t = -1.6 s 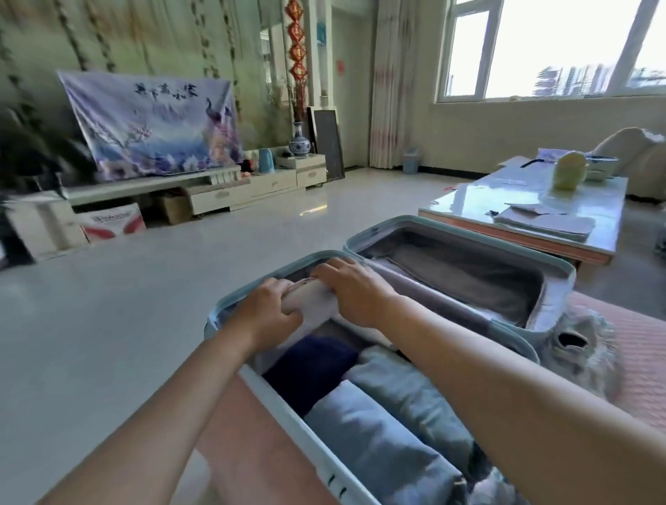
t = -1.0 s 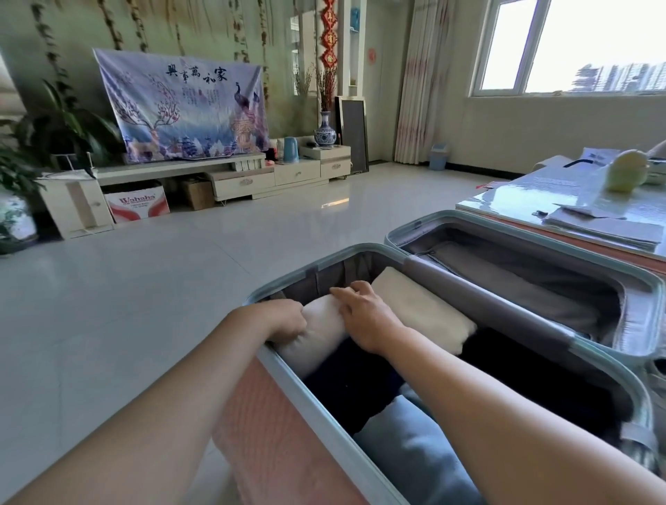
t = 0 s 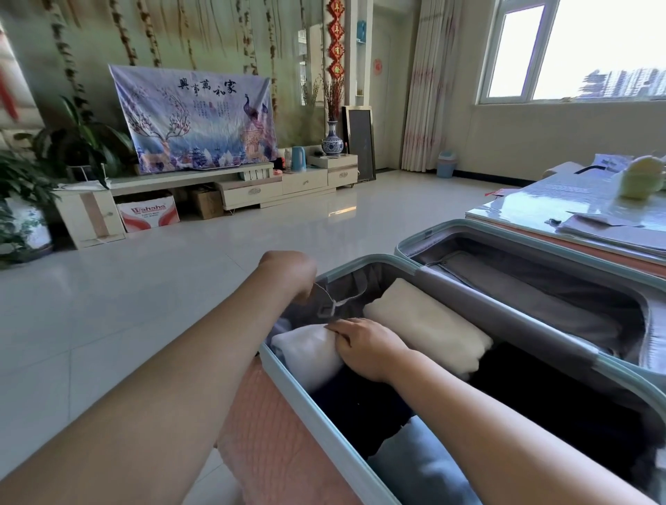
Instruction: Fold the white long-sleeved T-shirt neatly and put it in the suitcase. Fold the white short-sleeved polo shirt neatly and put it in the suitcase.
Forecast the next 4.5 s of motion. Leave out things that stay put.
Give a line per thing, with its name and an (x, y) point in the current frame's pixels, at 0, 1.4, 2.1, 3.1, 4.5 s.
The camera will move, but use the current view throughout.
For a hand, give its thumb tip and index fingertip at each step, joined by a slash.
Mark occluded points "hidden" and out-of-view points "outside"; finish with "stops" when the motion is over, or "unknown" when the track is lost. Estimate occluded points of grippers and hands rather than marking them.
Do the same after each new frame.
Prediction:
rolled white long-sleeved T-shirt: (309, 353) (363, 391) hidden hidden hidden
gray suitcase strap: (331, 304) (377, 362) hidden hidden hidden
left hand: (307, 290)/(301, 290) outside unknown
right hand: (337, 336)/(325, 326) outside unknown

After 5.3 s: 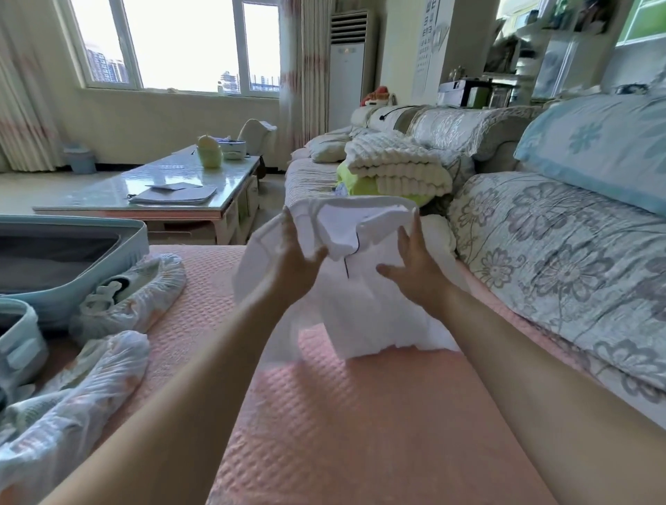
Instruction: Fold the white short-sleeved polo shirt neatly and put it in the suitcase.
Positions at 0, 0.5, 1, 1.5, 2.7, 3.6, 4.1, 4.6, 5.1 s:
white short-sleeved polo shirt: (352, 286) (351, 304) (361, 333) (339, 383) (337, 365) (340, 470) (365, 450) (357, 415) (353, 355)
left hand: (325, 246)/(288, 209) (356, 367)/(362, 325) (304, 305)/(318, 314) (302, 363)/(322, 371) (325, 411)/(322, 373) (291, 371)/(308, 382) (339, 349)/(372, 336) (315, 318)/(344, 292) (289, 254)/(281, 246)
right hand: (379, 268)/(413, 212) (408, 338)/(383, 316) (420, 313)/(394, 297) (387, 362)/(360, 356) (392, 353)/(360, 319) (367, 363)/(358, 372) (426, 430)/(439, 434) (410, 349)/(416, 340) (375, 263)/(369, 251)

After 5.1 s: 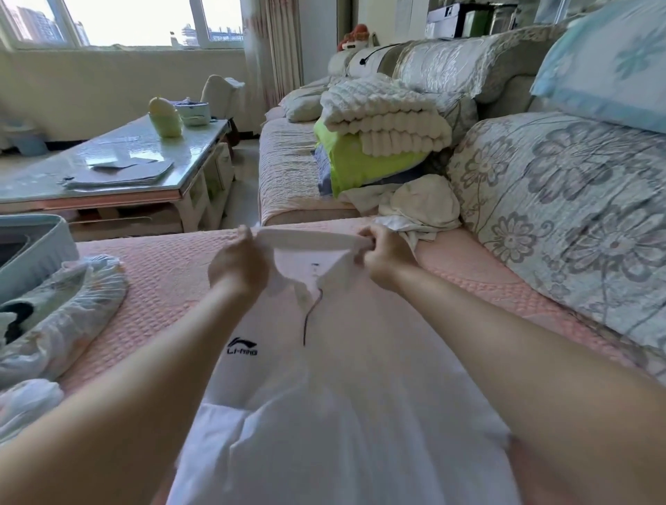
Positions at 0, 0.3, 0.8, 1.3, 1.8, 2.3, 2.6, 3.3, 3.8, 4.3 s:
white short-sleeved polo shirt: (343, 380) (338, 383) (373, 393) (345, 394) (325, 396) (304, 394) (304, 375) (292, 373) (289, 458) (321, 491)
left hand: (250, 248)/(240, 236) (271, 281)/(252, 247) (408, 325)/(395, 293) (264, 305)/(281, 286) (101, 280)/(108, 287) (146, 316)/(161, 296) (147, 297)/(160, 293) (188, 311)/(187, 283) (201, 397)/(205, 361) (250, 488)/(244, 488)
right hand: (364, 251)/(356, 235) (378, 281)/(369, 248) (463, 282)/(450, 271) (366, 305)/(356, 299) (224, 320)/(223, 293) (251, 285)/(247, 271) (256, 261)/(266, 265) (226, 301)/(236, 279) (270, 423)/(276, 381) outside

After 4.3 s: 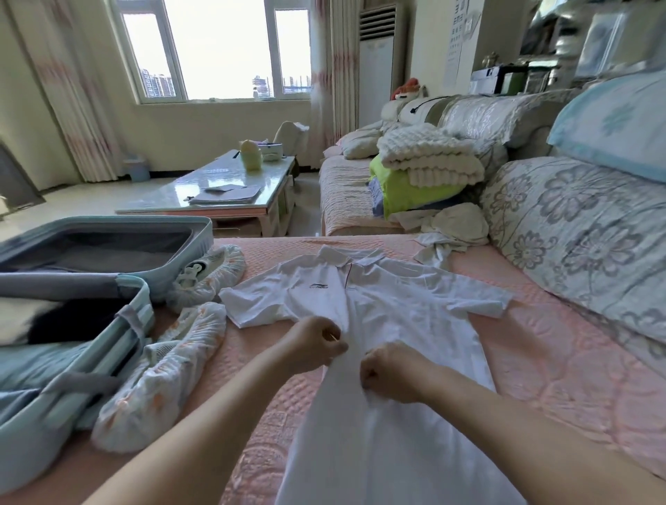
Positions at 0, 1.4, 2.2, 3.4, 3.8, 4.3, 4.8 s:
white short-sleeved polo shirt: (380, 359) (372, 364) (371, 369) (376, 342) (355, 396) (369, 379) (386, 396)
left hand: (343, 347)/(340, 349) (249, 335)/(261, 325) (311, 406)/(318, 393) (300, 310)/(309, 312) (298, 415)/(297, 419) (453, 481)/(451, 418) outside/(409, 436)
right hand: (369, 378)/(362, 382) (339, 341)/(333, 339) (374, 375)/(370, 362) (391, 346)/(402, 349) (426, 364)/(426, 374) (502, 359)/(483, 357) (455, 460)/(440, 423)

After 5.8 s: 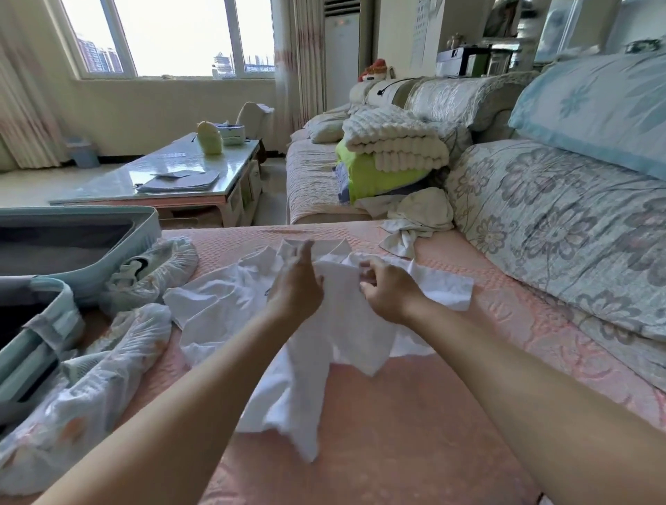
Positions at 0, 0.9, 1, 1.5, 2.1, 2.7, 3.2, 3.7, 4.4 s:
white short-sleeved polo shirt: (323, 318) (317, 314) (318, 314) (313, 302) (313, 313) (314, 330) (338, 345) (344, 352) (348, 357)
left hand: (316, 276)/(315, 252) (267, 289)/(267, 286) (267, 288)/(270, 286) (294, 328)/(298, 315) (257, 354)/(261, 353) (417, 395)/(420, 359) (465, 405)/(481, 405) (322, 306)/(336, 293) (322, 284)/(319, 281)
right hand: (362, 284)/(359, 268) (362, 288)/(367, 302) (366, 271)/(362, 286) (336, 314)/(322, 285) (371, 350)/(361, 356) (463, 349)/(432, 330) (502, 327)/(491, 325) (380, 345)/(377, 318) (422, 292)/(422, 289)

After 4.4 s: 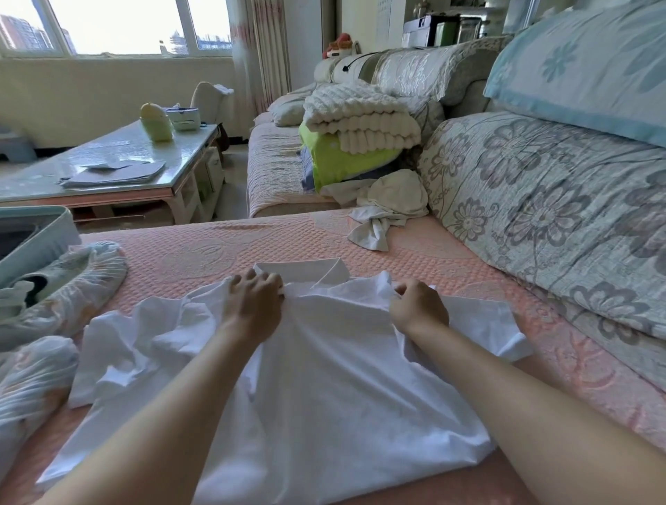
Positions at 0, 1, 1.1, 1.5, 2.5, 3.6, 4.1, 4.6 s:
white short-sleeved polo shirt: (312, 380) (301, 363) (302, 366) (301, 362) (322, 368) (283, 366) (287, 363) (303, 356)
left hand: (278, 292)/(274, 288) (382, 339)/(368, 298) (398, 373)/(382, 315) (405, 389)/(399, 346) (341, 304)/(332, 280) (180, 294)/(177, 296) (196, 305)/(200, 285) (207, 369)/(207, 331)
right hand: (397, 294)/(397, 290) (431, 324)/(436, 323) (457, 323)/(459, 313) (461, 339)/(452, 298) (429, 278)/(425, 273) (241, 277)/(235, 260) (231, 299)/(234, 274) (214, 375)/(222, 326)

